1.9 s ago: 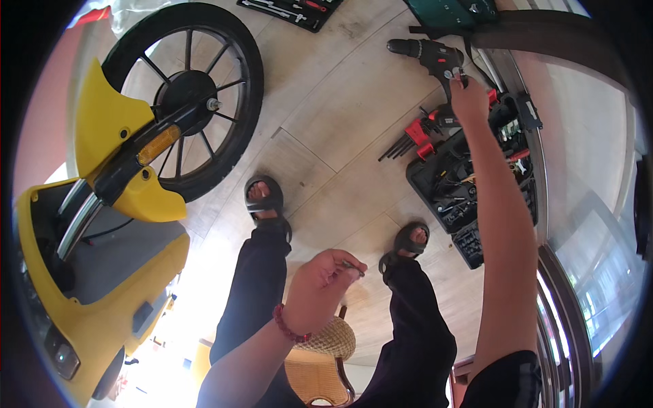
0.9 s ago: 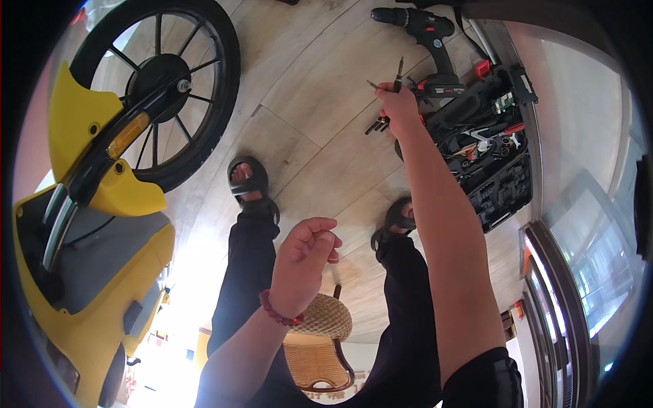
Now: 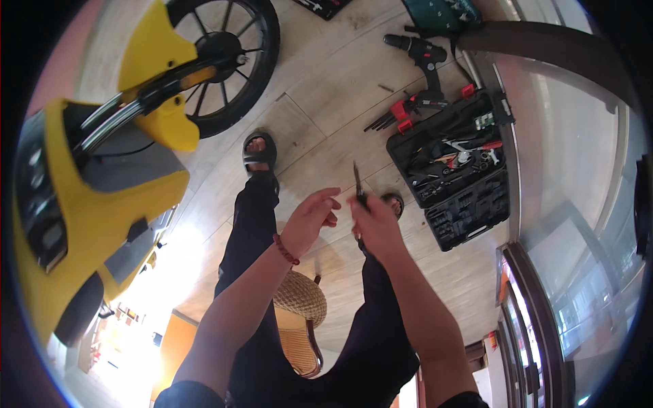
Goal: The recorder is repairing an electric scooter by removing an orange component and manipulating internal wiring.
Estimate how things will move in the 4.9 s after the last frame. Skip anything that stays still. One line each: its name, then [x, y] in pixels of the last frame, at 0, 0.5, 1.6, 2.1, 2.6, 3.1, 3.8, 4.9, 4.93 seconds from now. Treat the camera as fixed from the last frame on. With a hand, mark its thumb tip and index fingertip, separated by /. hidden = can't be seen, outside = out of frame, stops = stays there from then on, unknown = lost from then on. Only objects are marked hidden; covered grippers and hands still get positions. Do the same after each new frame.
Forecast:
black ratchet screwdriver: [360, 195] [349, 396] hidden hidden hidden hidden hidden hidden hidden
left hand: [327, 200]/[337, 191] [325, 393]/[337, 385] unknown
right hand: [353, 203]/[349, 206] [350, 405]/[341, 397] unknown

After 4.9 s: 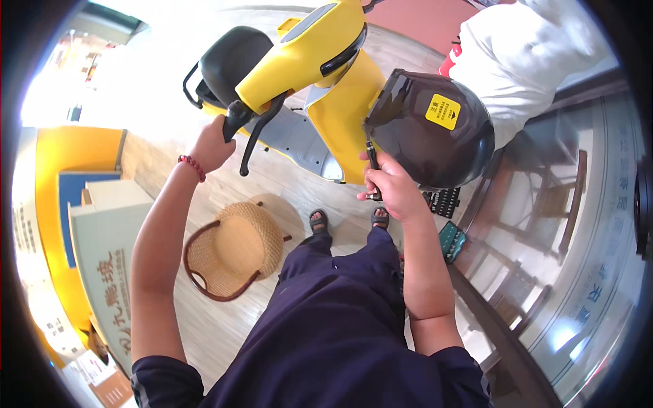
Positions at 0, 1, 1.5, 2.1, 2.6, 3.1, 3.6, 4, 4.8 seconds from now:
black ratchet screwdriver: [371, 158] [354, 169] [319, 136] [314, 131] [312, 129] [316, 150] [301, 175] [274, 161] [273, 164]
yellow scooter handlebar: [309, 48] [301, 45] [272, 27] [278, 9] [280, 7] [280, 7] [264, 14] [265, 8] outside
left hand: [231, 139]/[225, 128] [218, 136]/[212, 127] [205, 131]/[203, 119] [202, 127]/[203, 116] [204, 128]/[202, 125] [203, 128]/[203, 117] [201, 124]/[199, 119] [197, 136]/[197, 114] [188, 130]/[186, 108]
right hand: [369, 169]/[362, 156] [353, 187]/[348, 174] [326, 154]/[324, 139] [318, 149]/[322, 139] [318, 147]/[321, 138] [325, 168]/[326, 159] [313, 184]/[313, 177] [286, 170]/[284, 164] [282, 173]/[281, 168]

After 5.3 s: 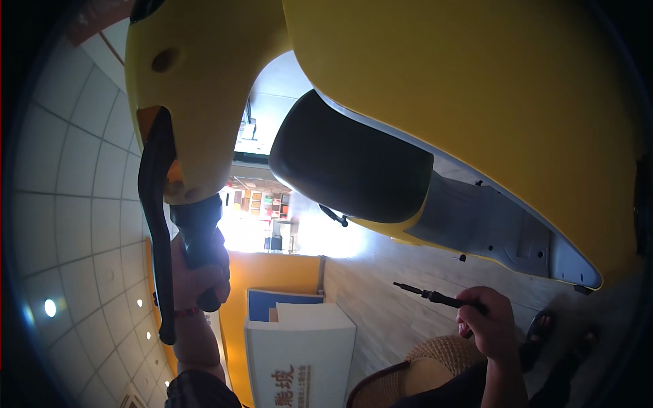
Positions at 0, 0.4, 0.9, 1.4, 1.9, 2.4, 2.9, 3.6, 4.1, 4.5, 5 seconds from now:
black ratchet screwdriver: [439, 298] [442, 291] [472, 355] [521, 379] [532, 387] [547, 397] hidden hidden hidden hidden hidden
yellow scooter handlebar: [189, 51] [238, 37] [334, 41] [317, 136] [284, 167] [291, 187] [366, 152] [391, 109] [284, 188] [272, 196] [218, 258]
left hand: [217, 271]/[214, 238] [238, 269]/[235, 238] [285, 267]/[284, 234] [269, 291]/[273, 272] [265, 306]/[259, 303] [270, 297]/[268, 296] [292, 273]/[293, 254] [301, 269]/[305, 259] [268, 288]/[269, 285] [249, 283]/[255, 284] [247, 280]/[252, 278]
right hand: [461, 311]/[459, 302] [458, 307]/[457, 299] [494, 366]/[494, 362] [535, 382]/[533, 377] [533, 384]/[529, 378] [535, 389]/[531, 381] unknown

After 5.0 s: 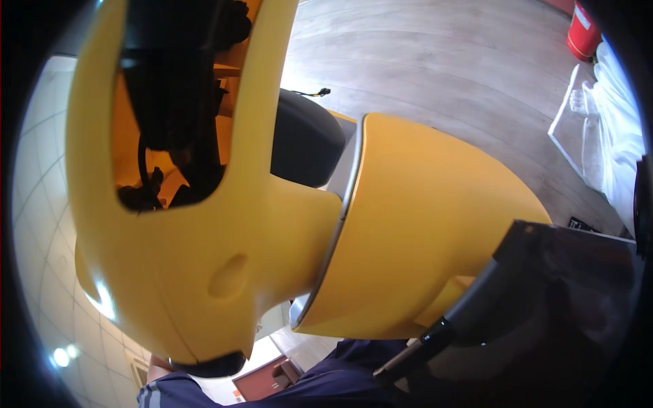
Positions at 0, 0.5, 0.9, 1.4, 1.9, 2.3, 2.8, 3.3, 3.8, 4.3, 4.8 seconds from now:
yellow scooter handlebar: [173, 250] [157, 256] [146, 236] [145, 241] [173, 211] [354, 168] [366, 171] [337, 197] [274, 243] [284, 257] [251, 262]
left hand: [202, 258]/[204, 254] [190, 255]/[191, 250] [173, 247]/[174, 240] [168, 232]/[169, 224] [209, 241]/[211, 232] [244, 261]/[244, 248] [254, 276]/[251, 256] [261, 302]/[263, 282] [271, 368]/[278, 347] outside/[289, 387] [257, 391]/[266, 379]

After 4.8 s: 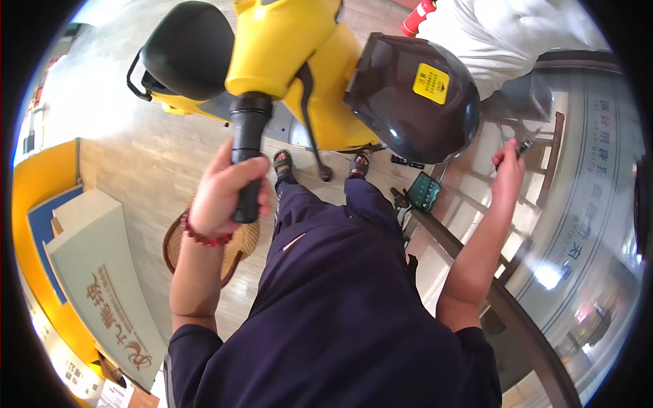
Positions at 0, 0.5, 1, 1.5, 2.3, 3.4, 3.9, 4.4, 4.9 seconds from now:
black ratchet screwdriver: [520, 150] [487, 119] [494, 120] [485, 114] [484, 107] [485, 131] [482, 106] [489, 99] [489, 86]
yellow scooter handlebar: [281, 31] [283, 21] [289, 18] [277, 13] [317, 1] stops
dark translucent basket lid with yellow sticker: [415, 97] [415, 97] [415, 97] [415, 97] [422, 98] [421, 94] [388, 45] [314, 42] [357, 66]
left hand: [259, 160]/[259, 152] [251, 152]/[255, 142] [261, 152]/[258, 146] [223, 160]/[206, 137] [432, 155]/[453, 125] [422, 154]/[445, 125] [411, 92]/[427, 32] [287, 31]/outside [401, 149]/[404, 129]
right hand: [514, 142]/[505, 150] [477, 116]/[468, 120] [481, 117]/[473, 120] [475, 114]/[468, 107] [473, 106]/[464, 105] [481, 133]/[471, 126] [477, 112]/[466, 106] [493, 111]/[480, 98] [487, 99]/[479, 94]

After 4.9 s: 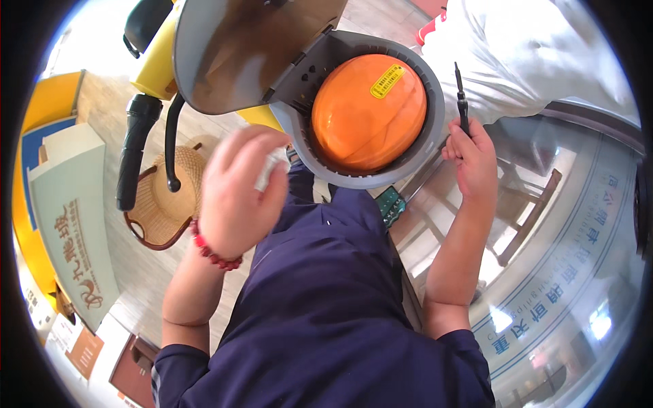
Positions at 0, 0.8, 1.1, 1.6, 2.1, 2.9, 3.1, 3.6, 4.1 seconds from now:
black ratchet screwdriver: [463, 111] [448, 83] [452, 83] [424, 70] [451, 88] [511, 144] [510, 152] [495, 135] [484, 116]
orange helmet: [368, 112] [371, 111] [376, 111] [370, 111] [372, 111] [447, 137] [519, 257] [587, 320] hidden
left hand: [276, 166]/[283, 143] [357, 149]/[336, 90] [359, 141]/[337, 68] [360, 130]/[329, 69] [400, 110]/[374, 68] unknown
right hand: [455, 126]/[448, 118] [443, 92]/[438, 94] [439, 90]/[433, 92] [418, 78]/[419, 76] [442, 93]/[434, 91] [500, 145]/[492, 136] [500, 154]/[494, 146] [487, 140]/[478, 133] [475, 124]/[464, 119]

